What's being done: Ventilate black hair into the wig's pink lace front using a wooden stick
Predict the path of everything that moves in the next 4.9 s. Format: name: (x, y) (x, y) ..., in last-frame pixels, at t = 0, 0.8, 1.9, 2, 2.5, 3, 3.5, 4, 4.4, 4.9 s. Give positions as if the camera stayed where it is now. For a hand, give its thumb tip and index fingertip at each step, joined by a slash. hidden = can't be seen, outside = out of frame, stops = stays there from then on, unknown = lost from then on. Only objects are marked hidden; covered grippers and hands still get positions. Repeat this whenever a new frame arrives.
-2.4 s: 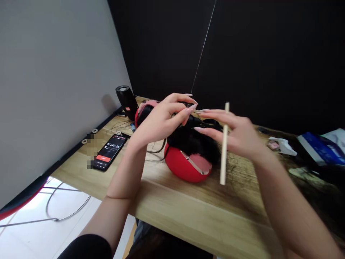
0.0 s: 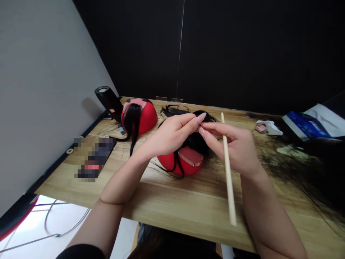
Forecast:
long wooden stick: (228, 168) (300, 136) (244, 169) (246, 163) (237, 163) (240, 150) (243, 157) (249, 152) (258, 116) (249, 152)
thin lock of black hair: (177, 162) (172, 185) (174, 179) (174, 176) (173, 172) (173, 171) (172, 172) (173, 171) (172, 174) (171, 172)
left hand: (211, 117)/(192, 135) (187, 174)/(177, 174) (189, 172)/(177, 170) (188, 167)/(177, 168) (184, 155)/(178, 160) (183, 156)/(176, 159) (183, 157)/(176, 161) (183, 157)/(177, 161) (190, 165)/(178, 167) (184, 158)/(177, 163)
right hand: (200, 133)/(195, 127) (306, 112)/(244, 120) (211, 142)/(198, 148) (212, 138)/(201, 145) (202, 142)/(203, 139) (200, 147)/(199, 147) (199, 150)/(196, 151) (209, 138)/(205, 141) (224, 119)/(226, 125) (202, 144)/(199, 149)

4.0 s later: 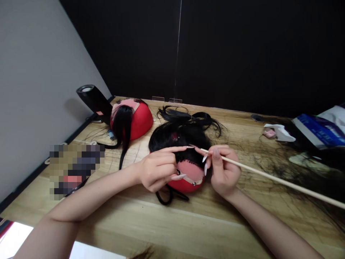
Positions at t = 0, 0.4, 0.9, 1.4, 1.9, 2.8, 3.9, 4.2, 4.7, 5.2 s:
long wooden stick: (272, 178) (279, 125) (275, 182) (223, 217) (264, 197) (260, 191) (260, 194) (253, 208) stops
left hand: (180, 180)/(172, 184) (190, 191)/(174, 191) (182, 183)/(172, 186) (181, 183)/(171, 186) (179, 180)/(169, 184) stops
right hand: (213, 153)/(209, 155) (233, 127)/(234, 134) (205, 163)/(201, 168) (195, 187)/(192, 186) (201, 170)/(199, 170) (200, 168)/(197, 169) (199, 167)/(197, 169) (198, 172)/(195, 173) stops

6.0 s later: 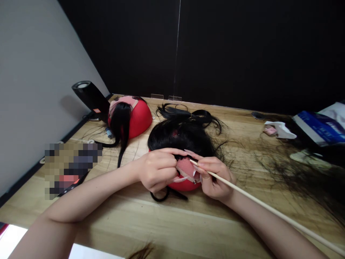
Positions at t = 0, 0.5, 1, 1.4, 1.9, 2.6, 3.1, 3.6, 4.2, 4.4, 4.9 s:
long wooden stick: (266, 206) (266, 201) (264, 159) (246, 140) (242, 139) (237, 140) (244, 146) (240, 143) (240, 144) (242, 143) (245, 148)
thin lock of black hair: (161, 200) (161, 200) (161, 200) (163, 203) (168, 206) (160, 217) (159, 213) stops
left hand: (183, 179)/(169, 182) (183, 178)/(169, 182) (183, 179)/(170, 182) (186, 178)/(174, 183) (185, 162)/(185, 168) (203, 204)/(188, 203) (201, 196)/(190, 199) (203, 197)/(191, 200) (208, 200)/(196, 196) stops
right hand: (198, 169)/(198, 169) (201, 167)/(199, 168) (202, 157)/(201, 163) (206, 149)/(199, 157) (206, 147)/(201, 156) (206, 147)/(201, 154) (205, 151)/(202, 155) (203, 152)/(200, 153) (204, 151)/(202, 154) stops

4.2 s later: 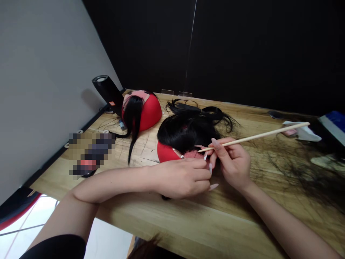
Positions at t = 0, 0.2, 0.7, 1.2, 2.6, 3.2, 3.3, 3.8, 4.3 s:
long wooden stick: (253, 137) (256, 137) (259, 142) (254, 140) (255, 143) (256, 135) (256, 135) (254, 135) (282, 145)
right hand: (214, 143)/(211, 147) (212, 143)/(211, 147) (214, 144)/(212, 148) (214, 144)/(212, 149) (215, 147)/(209, 154) (213, 144)/(213, 152) (213, 144)/(213, 152) (214, 141)/(215, 153) (219, 145)/(217, 153)

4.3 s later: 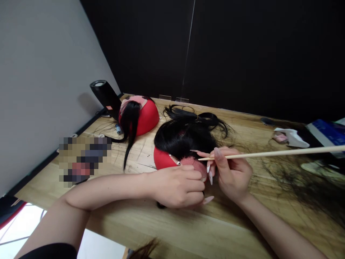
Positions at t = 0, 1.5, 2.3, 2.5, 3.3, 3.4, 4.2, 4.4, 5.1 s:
long wooden stick: (272, 153) (342, 113) hidden outside (255, 151) (255, 150) (265, 165) (269, 172) (276, 165)
thin lock of black hair: (161, 206) (154, 206) (174, 195) (174, 188) (167, 166) (168, 163) (174, 195) (174, 194) (176, 190)
left hand: (208, 200)/(193, 196) (152, 188)/(144, 199) (232, 144)/(207, 162) (236, 136)/(209, 153) (202, 101)/(194, 112) (197, 88)/(188, 106) (188, 180)/(184, 183) (186, 179)/(183, 182) (185, 178)/(184, 181)
right hand: (214, 152)/(212, 159) (286, 111)/(262, 123) outside outside (217, 159)/(210, 168) (214, 156)/(208, 164) (212, 158)/(206, 158) stops

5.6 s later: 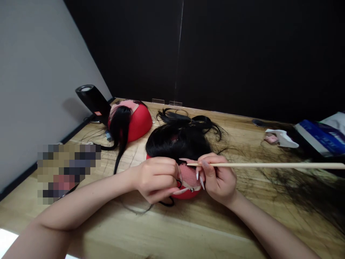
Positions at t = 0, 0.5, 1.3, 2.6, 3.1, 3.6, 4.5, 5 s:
long wooden stick: (265, 165) (254, 154) (242, 149) (252, 157) (254, 159) (245, 152) (232, 144) (232, 146)
thin lock of black hair: (168, 204) (168, 204) (169, 206) (168, 205) (169, 205) (169, 205) (169, 206) (154, 221)
left hand: (177, 191)/(176, 193) (176, 192)/(175, 193) (178, 193)/(176, 194) (178, 193)/(175, 195) (178, 192)/(174, 194) (178, 192)/(174, 194) (185, 176)/(181, 178) (177, 159)/(151, 189)
right hand: (203, 163)/(200, 165) (201, 160)/(200, 162) (207, 156)/(199, 160) (208, 160)/(202, 163) (206, 160)/(200, 164) (207, 155)/(200, 160) (207, 148)/(199, 157) (208, 150)/(200, 158)

